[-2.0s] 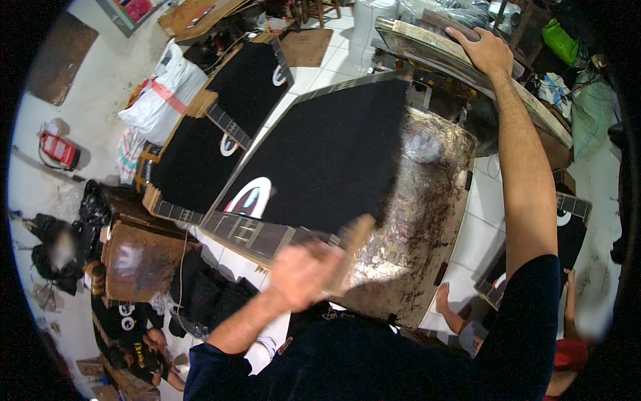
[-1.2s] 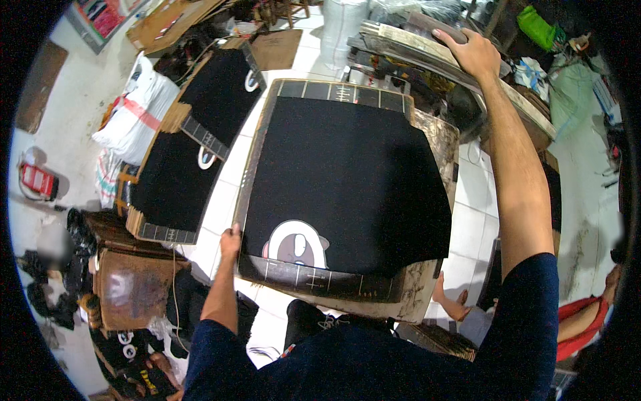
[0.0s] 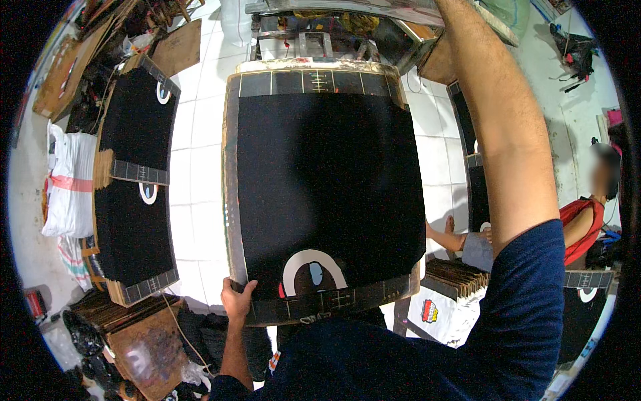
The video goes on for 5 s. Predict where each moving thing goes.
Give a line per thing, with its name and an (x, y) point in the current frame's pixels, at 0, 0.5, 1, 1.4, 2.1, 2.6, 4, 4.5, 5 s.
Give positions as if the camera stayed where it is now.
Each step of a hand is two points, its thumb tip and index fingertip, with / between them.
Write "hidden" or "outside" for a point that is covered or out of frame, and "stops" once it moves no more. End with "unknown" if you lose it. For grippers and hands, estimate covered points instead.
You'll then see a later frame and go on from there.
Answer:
hinged screen printing frame: (371, 8) (380, 9) (389, 11) (355, 90) (348, 95) (346, 95) (349, 97) (347, 96) (352, 95)
brown wooden squeegee: hidden hidden outside (347, 123) (335, 81) (338, 89) (348, 127) (335, 73) (348, 141)
left hand: (254, 282)/(236, 282) (252, 276)/(226, 272) (255, 232)/(218, 221) (253, 139)/(278, 139) (302, 171)/(266, 148) (302, 170)/(266, 147) (299, 165)/(268, 143) (302, 166)/(266, 145) (300, 160)/(271, 136)
right hand: outside outside outside (330, 129)/(349, 116) (335, 82)/(334, 75) (339, 92)/(336, 83) (347, 132)/(347, 117) (332, 78)/(333, 66) (346, 151)/(348, 135)

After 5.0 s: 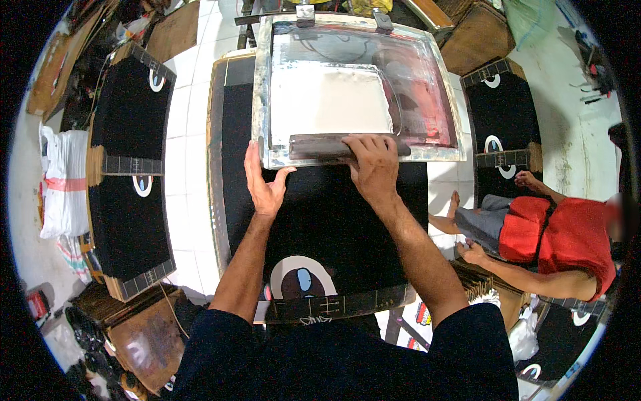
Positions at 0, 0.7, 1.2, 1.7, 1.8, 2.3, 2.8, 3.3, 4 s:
board with black printed fabric: hidden hidden (248, 208) (200, 161) (182, 167) (224, 196) (267, 176) (281, 167) (319, 195)
hinged screen printing frame: (356, 90) outside outside outside outside outside outside outside outside
brown wooden squeegee: (349, 146) outside outside outside outside outside outside outside hidden
left hand: (291, 166)/(256, 140) (226, 246)/(223, 251) (240, 292)/(230, 287) (185, 236)/(183, 233) (162, 214)/(160, 212) (331, 310)/(348, 300) (306, 261)/(279, 244) (193, 291)/(208, 301) (238, 298)/(223, 294)
right hand: (345, 158)/(348, 140) outside outside outside outside outside outside outside outside

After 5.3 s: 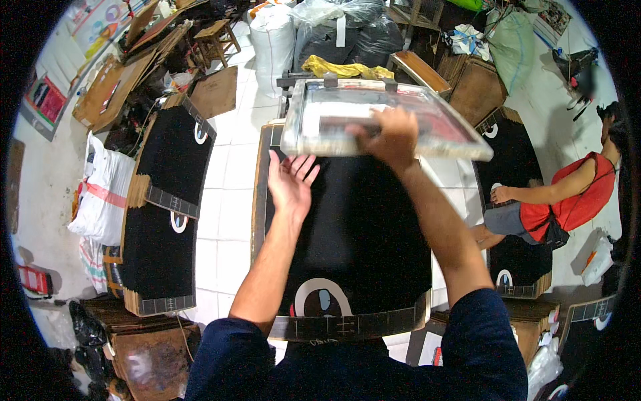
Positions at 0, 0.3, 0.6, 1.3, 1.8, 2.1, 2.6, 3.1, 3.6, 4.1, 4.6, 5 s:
hinged screen printing frame: (381, 120) (371, 148) (366, 147) (367, 150) (370, 151) (370, 155) (368, 154) (362, 149) (361, 148) (362, 151) (367, 153) (369, 154)
brown wooden squeegee: (373, 127) (358, 178) (355, 155) (351, 169) (355, 143) (358, 148) (360, 175) (354, 131) (356, 169) (355, 173) (359, 185) (360, 165)
left hand: (270, 157)/(293, 151) (294, 197)/(291, 201) (317, 215)/(289, 190) (319, 211)/(289, 190) (315, 216)/(286, 192) (313, 216)/(286, 190) (317, 212)/(288, 188) (319, 218)/(290, 193) (319, 217)/(291, 191) (318, 216)/(290, 191) (317, 211)/(289, 185) (316, 211)/(288, 191)
right hand: (349, 126)/(375, 109) (344, 183)/(355, 173) (347, 159)/(352, 150) (350, 174)/(349, 165) (349, 147)/(350, 143) (354, 147)/(355, 141) (355, 176)/(361, 168) (351, 135)/(352, 127) (357, 174)/(356, 161) (360, 176)/(358, 167) (360, 187)/(357, 181) (359, 168)/(357, 159)

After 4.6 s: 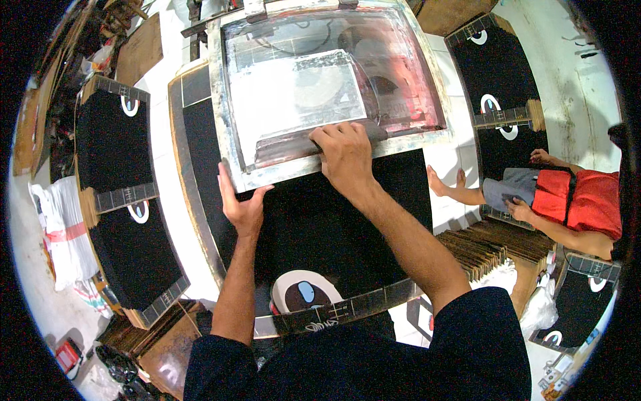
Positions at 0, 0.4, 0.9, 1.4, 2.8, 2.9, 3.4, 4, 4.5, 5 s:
board with black printed fabric: hidden hidden hidden hidden (240, 230) (238, 227) (158, 252) (264, 214) (273, 184) (332, 194)
hinged screen printing frame: (325, 88) (328, 89) (320, 88) (322, 88) outside outside outside outside outside outside
brown wooden squeegee: (320, 142) (316, 112) (301, 58) (325, 150) hidden hidden hidden hidden hidden hidden
left hand: (270, 184)/(221, 165) (269, 186)/(222, 172) (274, 189)/(224, 174) (271, 183)/(226, 170) (253, 299)/(245, 292) (249, 302)/(245, 298) (146, 263)/(139, 262) (414, 290)/(418, 279) (201, 307)/(215, 311) (230, 289)/(242, 297)
right hand: (323, 145)/(316, 137) (316, 117)/(310, 103) (297, 68)/(296, 46) (333, 156)/(321, 141) unknown

